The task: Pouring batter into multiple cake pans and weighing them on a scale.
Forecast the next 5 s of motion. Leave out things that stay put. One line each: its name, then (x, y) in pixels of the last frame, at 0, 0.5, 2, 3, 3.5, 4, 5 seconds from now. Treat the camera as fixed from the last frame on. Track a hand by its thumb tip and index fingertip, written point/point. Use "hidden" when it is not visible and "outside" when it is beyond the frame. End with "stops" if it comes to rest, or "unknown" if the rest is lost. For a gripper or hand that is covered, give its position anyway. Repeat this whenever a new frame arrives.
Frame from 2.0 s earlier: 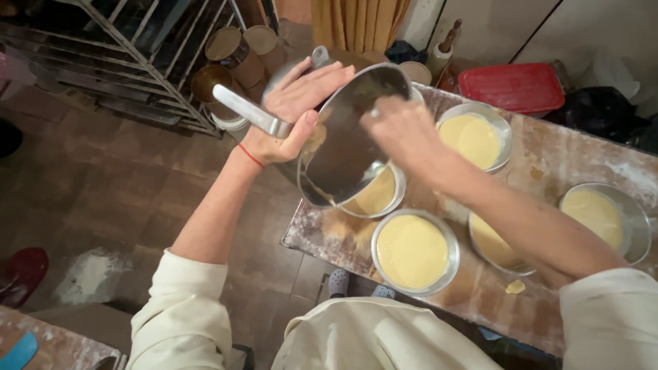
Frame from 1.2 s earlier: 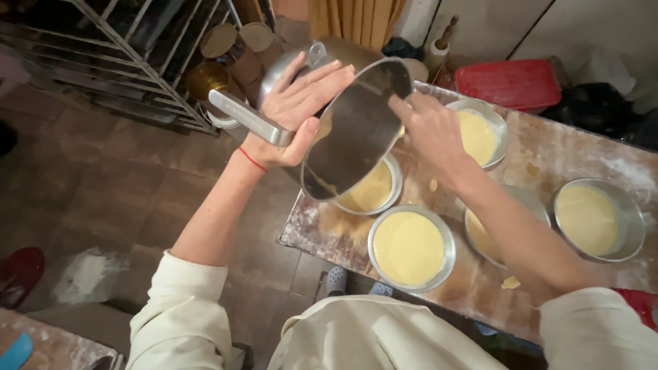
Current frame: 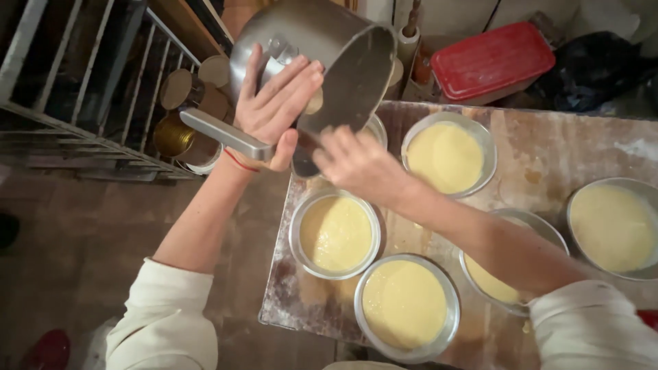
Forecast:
steel mixing bowl: (317, 74) (311, 71) (322, 47) (319, 42) (312, 44) (310, 42) (286, 55)
orange spatula with white handle: (311, 138) (358, 102) (358, 112) (362, 107) (370, 98) (365, 117) (370, 110)
left hand: (292, 122)/(314, 73) (302, 126)/(327, 81) (320, 125)/(349, 82) (318, 124)/(352, 85) (312, 120)/(344, 85) (315, 121)/(349, 83) (300, 120)/(329, 84)
right hand: (335, 160)/(332, 148) (382, 133)/(360, 114) (373, 122)/(352, 97) (374, 122)/(353, 106) (417, 120)/(388, 104) (387, 137)/(363, 111) (413, 138)/(393, 115)

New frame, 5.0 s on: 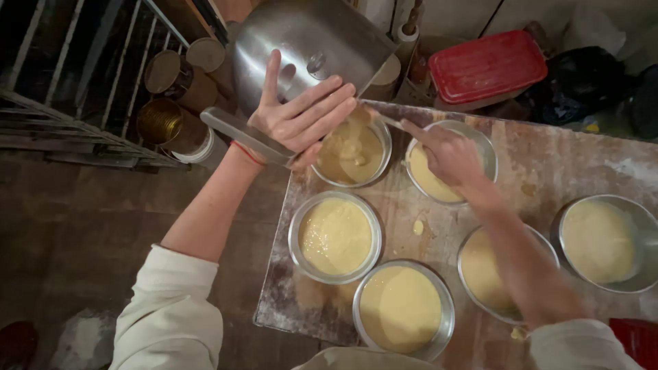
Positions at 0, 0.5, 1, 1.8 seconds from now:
steel mixing bowl: (308, 62) (310, 60) (304, 60) (238, 101)
orange spatula with white handle: (380, 118) (367, 142) (375, 130) (374, 145)
left hand: (318, 131)/(351, 95) (320, 133)/(351, 95) (315, 130)/(347, 93) (192, 145)/(171, 78)
right hand: (422, 149)/(405, 125) (408, 163)/(390, 141) (417, 159)/(394, 135) (412, 173)/(393, 149)

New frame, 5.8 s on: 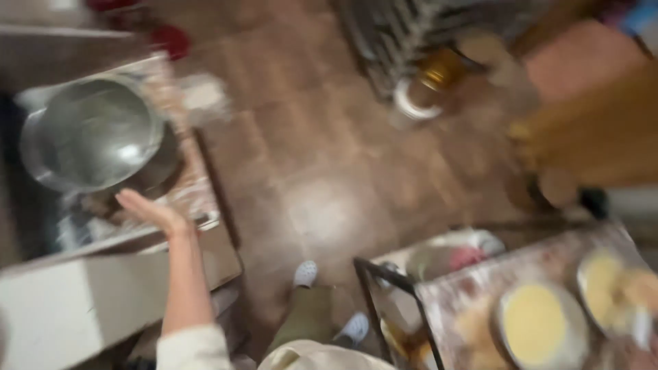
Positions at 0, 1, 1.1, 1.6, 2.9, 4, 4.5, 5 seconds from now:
orange spatula with white handle: hidden (627, 327) (631, 322) (652, 336) outside hidden hidden hidden
left hand: (125, 194)/(118, 195) (466, 361)/(464, 352) (473, 360)/(471, 352) (480, 355)/(475, 355) outside unknown
right hand: (631, 320)/(641, 314) (619, 364)/(621, 347) (621, 369)/(619, 346) outside/(621, 354) outside unknown

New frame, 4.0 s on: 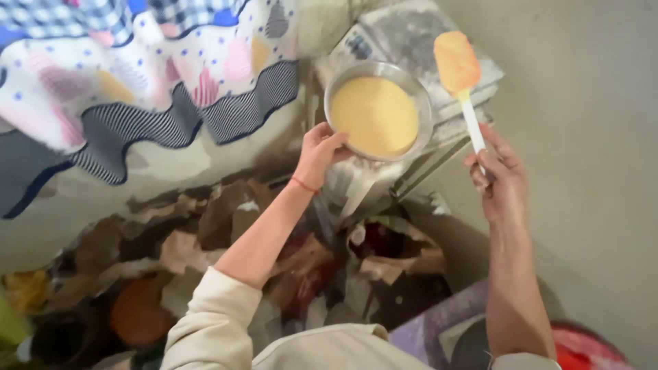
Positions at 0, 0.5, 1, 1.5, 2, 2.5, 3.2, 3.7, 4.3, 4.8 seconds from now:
orange spatula with white handle: (466, 101) (492, 34) (486, 38) (482, 39) (459, 36) (454, 44) (467, 32) (471, 31) (469, 49) (468, 42)
round metal cake pan: (377, 111) (430, 36) (433, 19) stops
left hand: (346, 132)/(345, 132) (398, 67)/(394, 76) (424, 129)/(415, 141) (415, 125)/(412, 136) (399, 73)/(397, 81) (420, 57)/(412, 63) (422, 58)/(413, 64) (405, 61)/(399, 73) (401, 56)/(392, 69) (416, 107)/(408, 117)
right hand: (483, 154)/(480, 129) (509, 76)/(505, 59) (505, 75)/(501, 60) (502, 69)/(496, 57) (490, 67)/(481, 49) (482, 70)/(477, 56) (506, 68)/(485, 59) (496, 64)/(480, 65) (489, 65)/(467, 70) (484, 64)/(474, 64)

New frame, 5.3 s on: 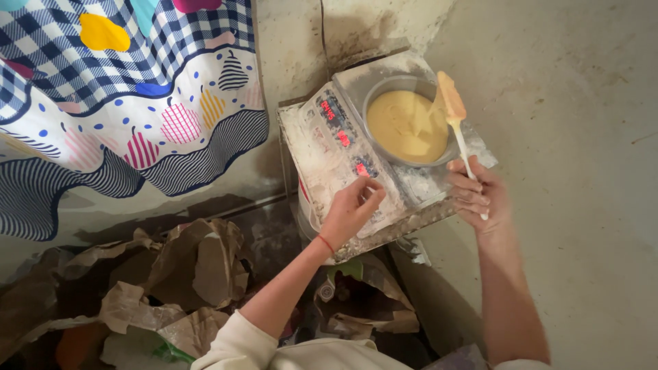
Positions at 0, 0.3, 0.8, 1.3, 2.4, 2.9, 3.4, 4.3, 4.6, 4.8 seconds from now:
orange spatula with white handle: (459, 132) (467, 124) (470, 113) (468, 106) (457, 108) (265, 234) outside outside outside outside
round metal cake pan: (408, 121) (408, 121) (408, 121) (408, 121) (408, 127) (228, 285) outside outside outside outside
left hand: (381, 194)/(378, 193) (377, 186)/(376, 188) (373, 157)/(371, 157) (368, 154)/(368, 155) (365, 132)/(361, 144) (179, 307)/(179, 308) outside outside outside outside
right hand: (475, 159)/(455, 169) (487, 153)/(470, 162) (489, 143)/(472, 152) (470, 148)/(453, 157) (492, 140)/(494, 132) (327, 235)/(318, 230) outside outside outside outside

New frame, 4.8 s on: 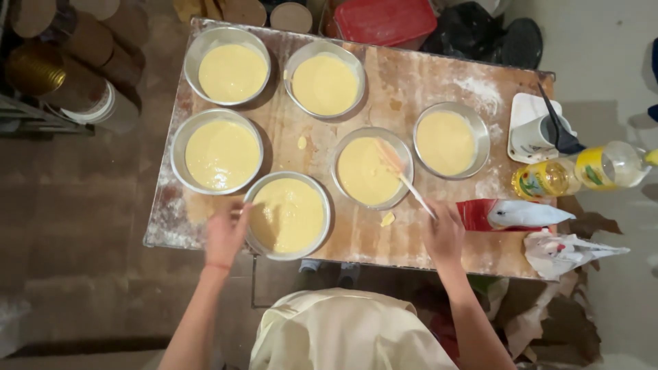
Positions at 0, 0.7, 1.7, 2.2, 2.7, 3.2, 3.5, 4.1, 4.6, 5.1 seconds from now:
orange spatula with white handle: (402, 177) (403, 188) outside outside outside outside outside outside outside outside
round metal cake pan: (371, 168) (376, 177) outside outside outside outside stops
left hand: (251, 207)/(242, 205) (345, 170)/(332, 167) outside outside outside outside outside outside outside outside
right hand: (429, 212)/(427, 200) (420, 220)/(405, 219) outside outside outside outside outside outside outside outside

